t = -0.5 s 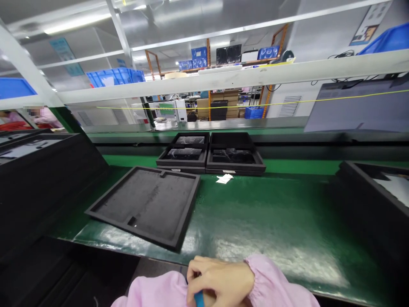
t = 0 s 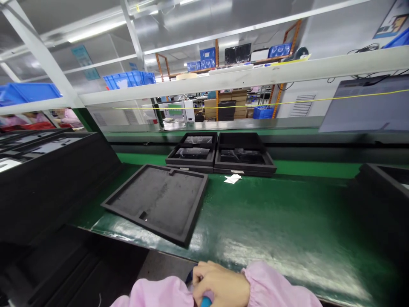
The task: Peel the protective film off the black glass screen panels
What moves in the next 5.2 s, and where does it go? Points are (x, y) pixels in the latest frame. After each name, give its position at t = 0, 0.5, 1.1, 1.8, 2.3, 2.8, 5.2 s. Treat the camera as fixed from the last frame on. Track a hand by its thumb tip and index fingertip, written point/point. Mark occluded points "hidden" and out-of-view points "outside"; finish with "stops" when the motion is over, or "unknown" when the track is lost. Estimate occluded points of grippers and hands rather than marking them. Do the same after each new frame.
black foam two-slot tray: (391, 183) (391, 183) outside outside outside outside (240, 216)
black glass screen panel with film: outside outside outside outside outside (398, 225) (215, 214)
black glass screen panel with film: outside outside outside outside outside outside (268, 218)
right hand: outside/(200, 306) (184, 262)/(178, 270) unknown

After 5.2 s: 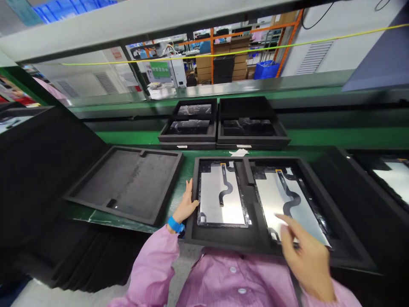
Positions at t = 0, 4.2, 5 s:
black glass screen panel with film: (222, 194) (260, 231) (279, 230)
right hand: (283, 231)/(276, 219) (279, 172)/(290, 190) (296, 170)/(303, 187)

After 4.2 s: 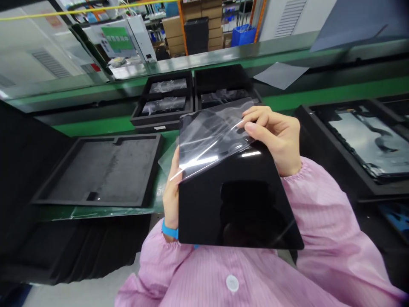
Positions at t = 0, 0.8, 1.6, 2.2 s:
black glass screen panel with film: (233, 183) (244, 188) (215, 191) (109, 158)
right hand: (245, 125)/(256, 141) (259, 120)/(266, 134) (247, 126)/(253, 137) (213, 147)/(212, 142)

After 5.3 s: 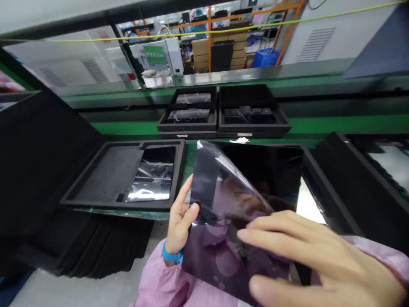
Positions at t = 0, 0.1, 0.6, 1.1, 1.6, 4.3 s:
black glass screen panel with film: (243, 217) (239, 221) (227, 222) (243, 219) (242, 213) (112, 164)
left hand: (199, 199)/(192, 176) (195, 201)/(188, 178) (185, 199)/(182, 181) (194, 184)/(192, 165) (200, 179)/(200, 164) (127, 169)/(120, 163)
right hand: (275, 278)/(251, 277) (268, 284)/(243, 283) (292, 295)/(273, 282) (273, 168)/(292, 187) (272, 154)/(289, 172) unknown

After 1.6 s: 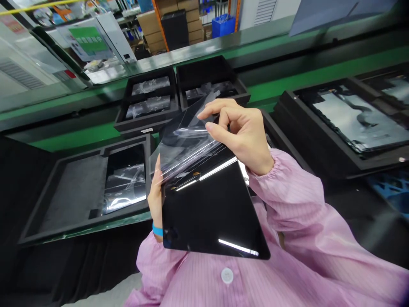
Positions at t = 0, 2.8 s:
black glass screen panel with film: (208, 189) (72, 183)
left hand: (160, 171)/(159, 155) (93, 182)/(84, 178)

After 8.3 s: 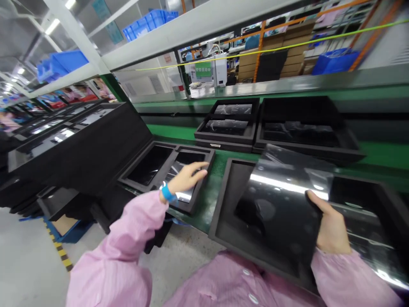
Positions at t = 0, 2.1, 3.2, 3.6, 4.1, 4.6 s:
black glass screen panel with film: (284, 205) (319, 274) (385, 195) outside (307, 131) (293, 133)
left hand: (205, 172)/(209, 164) (268, 258)/(245, 190) (247, 174)/(247, 165) (247, 181)/(250, 173) stops
right hand: (303, 194)/(302, 194) outside/(405, 222) (403, 203)/outside outside (315, 139)/(301, 133) (293, 149)/(292, 144)

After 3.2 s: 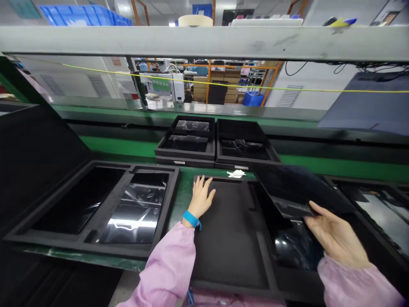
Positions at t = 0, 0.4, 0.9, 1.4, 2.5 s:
black glass screen panel with film: (300, 194) (327, 136) (250, 147) (242, 149) (248, 149)
left hand: (213, 191)/(213, 180) (213, 197)/(215, 188) stops
right hand: (311, 200)/(312, 198) (306, 159)/(311, 155) (256, 154)/(247, 149) (244, 162)/(243, 158) (246, 164)/(246, 158)

